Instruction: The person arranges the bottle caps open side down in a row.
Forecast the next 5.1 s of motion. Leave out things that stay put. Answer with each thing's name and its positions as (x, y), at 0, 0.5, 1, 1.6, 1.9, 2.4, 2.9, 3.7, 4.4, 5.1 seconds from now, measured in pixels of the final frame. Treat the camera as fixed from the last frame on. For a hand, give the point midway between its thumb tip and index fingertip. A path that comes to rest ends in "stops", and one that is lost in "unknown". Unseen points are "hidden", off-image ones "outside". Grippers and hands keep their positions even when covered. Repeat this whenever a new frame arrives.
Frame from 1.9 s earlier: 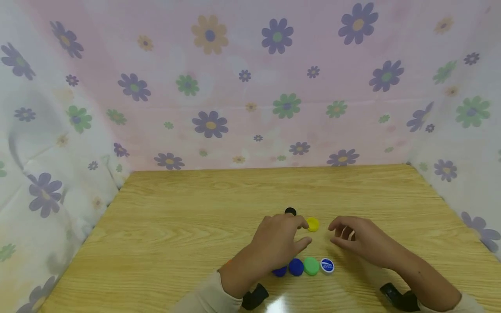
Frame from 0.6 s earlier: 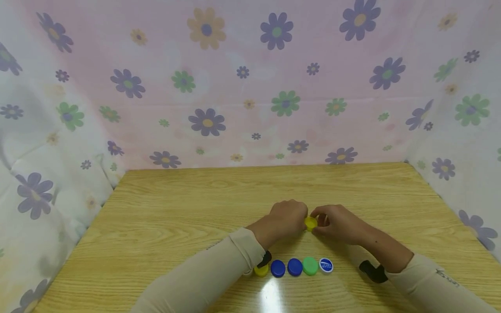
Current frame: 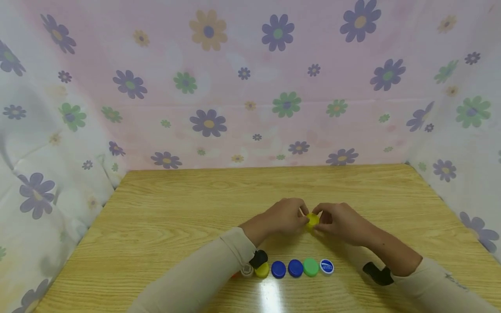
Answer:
yellow bottle cap: (312, 221) (310, 216) (309, 216) (320, 220) (332, 232) (344, 256) (345, 265) stops
left hand: (313, 220) (313, 216) (313, 220) (323, 226) (335, 237) (346, 260) (345, 271) (344, 271) (324, 233) (294, 212)
right hand: (317, 224) (315, 219) (314, 217) (326, 222) (338, 235) (351, 259) (352, 270) (349, 271) (347, 246) (312, 221)

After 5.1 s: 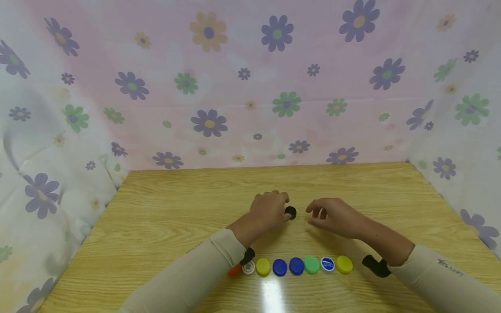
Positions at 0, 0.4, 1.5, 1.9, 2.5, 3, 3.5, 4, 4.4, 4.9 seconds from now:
black bottle cap: (290, 212) (290, 212) (290, 211) (291, 209) (294, 205) (296, 206) (298, 205) (302, 207) (312, 213) (344, 234)
left hand: (295, 211) (290, 212) (292, 215) (294, 213) (299, 208) (301, 208) (303, 210) (307, 209) (316, 216) (348, 240)
right hand: (312, 219) (302, 214) (296, 215) (297, 214) (302, 210) (302, 204) (306, 207) (309, 209) (318, 215) (350, 237)

